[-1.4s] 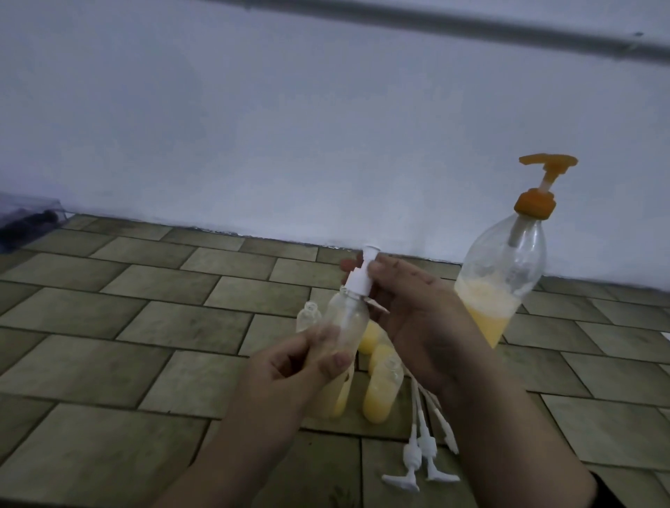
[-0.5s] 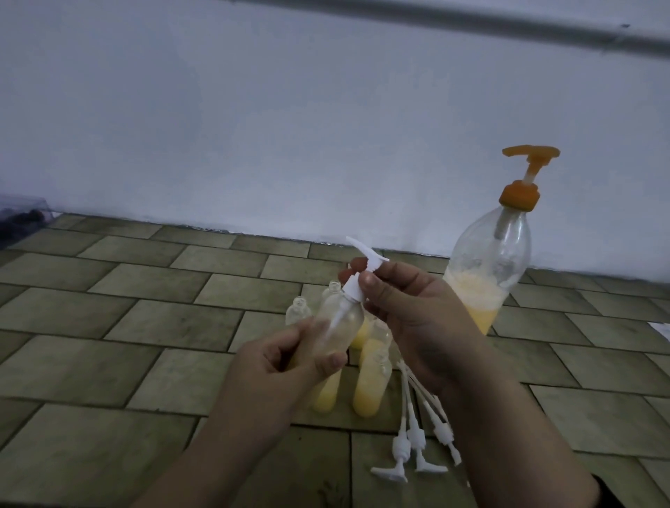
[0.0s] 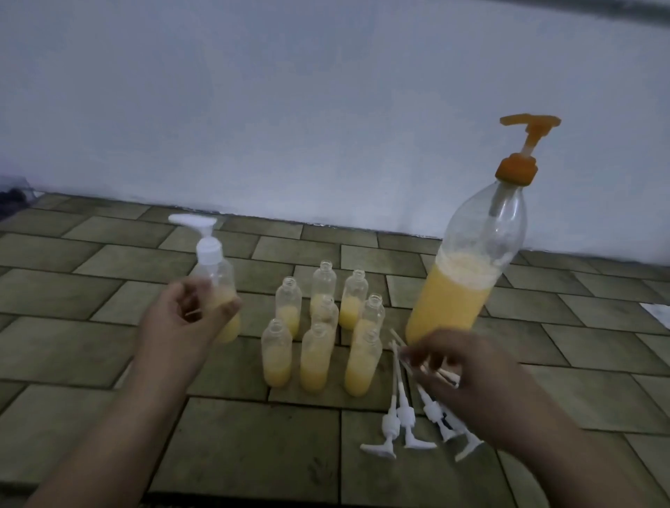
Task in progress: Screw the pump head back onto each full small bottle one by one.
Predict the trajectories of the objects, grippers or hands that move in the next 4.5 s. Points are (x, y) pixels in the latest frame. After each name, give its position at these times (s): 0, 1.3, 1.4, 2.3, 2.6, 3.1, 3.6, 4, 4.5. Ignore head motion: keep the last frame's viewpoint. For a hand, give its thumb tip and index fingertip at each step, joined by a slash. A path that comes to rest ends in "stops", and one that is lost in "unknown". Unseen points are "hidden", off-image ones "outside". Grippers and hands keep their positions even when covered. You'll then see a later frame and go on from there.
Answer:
small clear bottle of yellow liquid: (218, 299) (223, 339) stops
small clear bottle of yellow liquid: (276, 356) (279, 346) (281, 347) (316, 363) (316, 361) (311, 352) (321, 355) (315, 356) (270, 354)
white pump head with tube: (209, 248) (217, 304) stops
white pump head with tube: hidden (422, 296) (420, 296) (336, 292) (336, 284) (335, 284) (345, 292) (339, 300) (282, 322)
left hand: (237, 301)/(222, 281) (304, 352)/(285, 324) (307, 354)/(286, 317) (334, 359)/(344, 324) (339, 345)/(341, 319) (336, 337)/(339, 318) (344, 344)/(347, 323) (336, 356)/(330, 328) (294, 356)/(276, 329)
right hand: (406, 370)/(390, 363) (443, 322)/(420, 282) (443, 321)/(419, 282) (344, 278)/(329, 280) (341, 287)/(349, 286) (337, 288)/(333, 271) (336, 297)/(347, 272) (345, 303)/(344, 270) (328, 331)/(353, 267)

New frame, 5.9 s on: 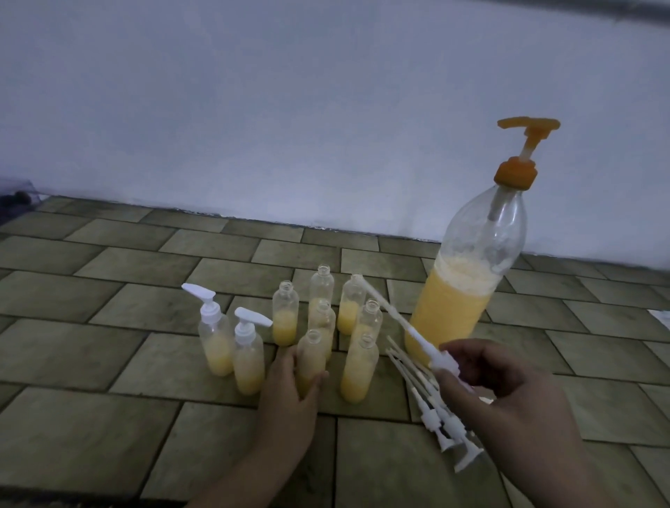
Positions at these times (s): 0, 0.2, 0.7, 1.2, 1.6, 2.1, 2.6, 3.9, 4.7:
small clear bottle of yellow liquid: (310, 363) (314, 362) (321, 375) (338, 370) (343, 373) (341, 369) (329, 374) (297, 364) (297, 364)
white pump head with tube: (444, 363) (434, 373) (429, 337) (361, 307) (366, 304) (366, 311) (365, 328) (298, 330) (298, 330)
left hand: (329, 368)/(311, 343) (328, 368)/(310, 339) (338, 390)/(331, 341) (357, 376)/(358, 355) (357, 378)/(361, 348) (363, 376)/(347, 334) (353, 392)/(327, 331) (335, 413)/(301, 359) (377, 372)/(360, 349)
right hand: (432, 373)/(436, 359) (434, 391)/(421, 372) (415, 349)/(409, 323) (362, 284)/(344, 299) (366, 304)/(362, 286) (362, 324)/(361, 288) (346, 339)/(359, 317) (438, 403)/(437, 384) (406, 434)/(416, 416)

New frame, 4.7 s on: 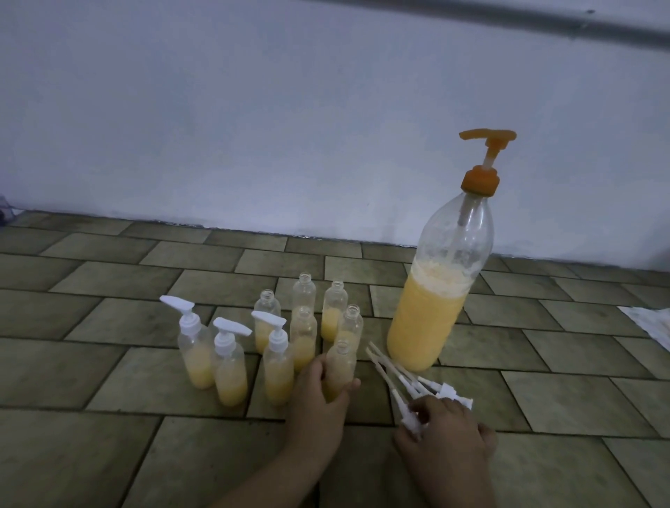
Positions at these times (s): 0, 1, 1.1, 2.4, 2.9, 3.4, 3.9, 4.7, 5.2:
small clear bottle of yellow liquid: (339, 372) (350, 399) (354, 398) (342, 374) (338, 376) (337, 380) (329, 379) (317, 390) (317, 390)
small clear bottle of yellow liquid: (266, 320) (266, 320) (266, 320) (266, 320) (266, 320) (266, 320) (266, 320) (266, 320) (254, 282)
white pump head with tube: (412, 422) (460, 383) (419, 369) (365, 330) (361, 334) (359, 345) (345, 347) (327, 351) (327, 351)
left hand: (358, 376)/(341, 354) (364, 419)/(360, 372) (376, 419)/(369, 370) (361, 388)/(348, 347) (360, 387)/(345, 348) (355, 388)/(343, 343) (332, 401)/(322, 362) (264, 310)/(274, 273) unknown
right hand: (388, 438)/(397, 419) (447, 398)/(422, 380) (417, 387)/(389, 347) (346, 335)/(367, 296) (351, 342)/(351, 332) (346, 351)/(352, 342) (328, 355)/(334, 335) (444, 370)/(444, 352) unknown

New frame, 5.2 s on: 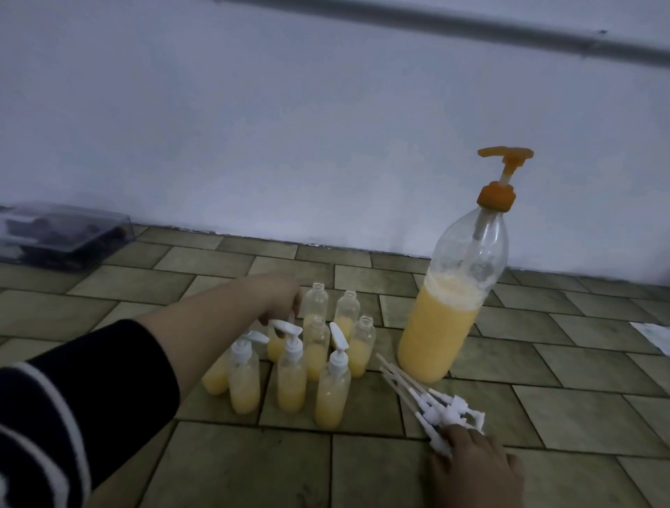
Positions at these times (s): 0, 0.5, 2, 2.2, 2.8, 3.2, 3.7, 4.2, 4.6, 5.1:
small clear bottle of yellow liquid: (272, 289) (261, 235) (341, 332) (343, 331) (354, 340) (365, 346) (371, 353) (407, 383) (385, 392) (379, 389)
white pump head with tube: (445, 437) (446, 429) (369, 295) (370, 295) (385, 309) (392, 318) (391, 324) (425, 341) (392, 359) (391, 356)

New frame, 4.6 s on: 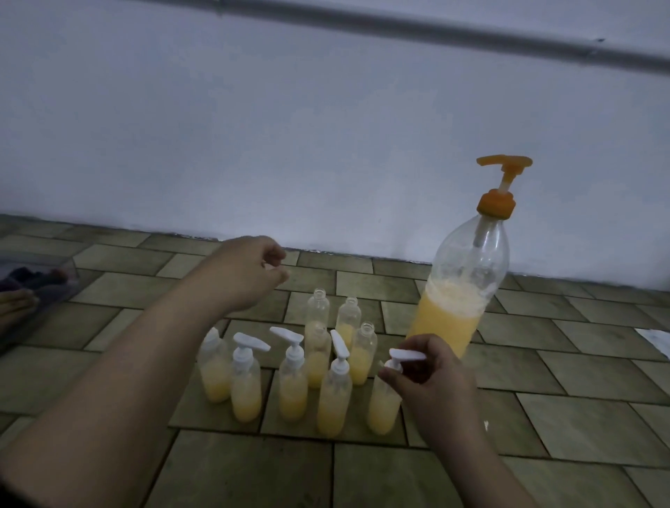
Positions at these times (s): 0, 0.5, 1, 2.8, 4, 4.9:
small clear bottle of yellow liquid: (317, 311) (317, 311) (322, 313) hidden hidden (324, 323)
white pump head with tube: hidden hidden (451, 428) hidden (361, 287) (371, 296)
left hand: (293, 268)/(289, 254) (312, 325)/(316, 296) (324, 325)/(324, 314) unknown
right hand: (380, 375)/(395, 352) (418, 376)/(430, 328) (435, 423)/(447, 417) unknown

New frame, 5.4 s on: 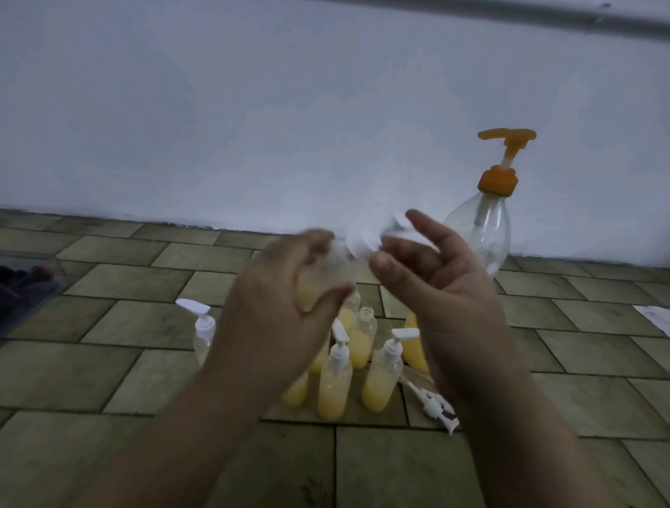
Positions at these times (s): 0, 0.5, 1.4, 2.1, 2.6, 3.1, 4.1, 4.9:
small clear bottle of yellow liquid: (325, 274) (281, 258) (275, 325) (275, 331) (275, 331) (275, 331) (275, 331) hidden
small clear bottle of yellow liquid: (319, 356) (319, 356) (319, 356) (320, 342) (321, 274) (321, 240) (347, 276) (345, 269)
white pump head with tube: hidden (288, 208) (278, 289) (274, 286) stops
white pump head with tube: (432, 408) (432, 408) (432, 408) (432, 408) (437, 407) (514, 292) (373, 242) (379, 226)
left hand: (357, 283)/(339, 231) (301, 244)/(287, 225) (278, 304)/(283, 293) (314, 352)/(329, 324) (319, 273)/(319, 252) (332, 234)/(327, 221) (376, 277)/(360, 239) (381, 269)/(369, 231)
right hand: (379, 267)/(402, 211) (499, 362)/(511, 347) (486, 388)/(495, 377) (429, 438)/(435, 416) (430, 436)/(439, 416) (507, 296)/(507, 273) (376, 215)/(376, 215) (368, 230)/(372, 215)

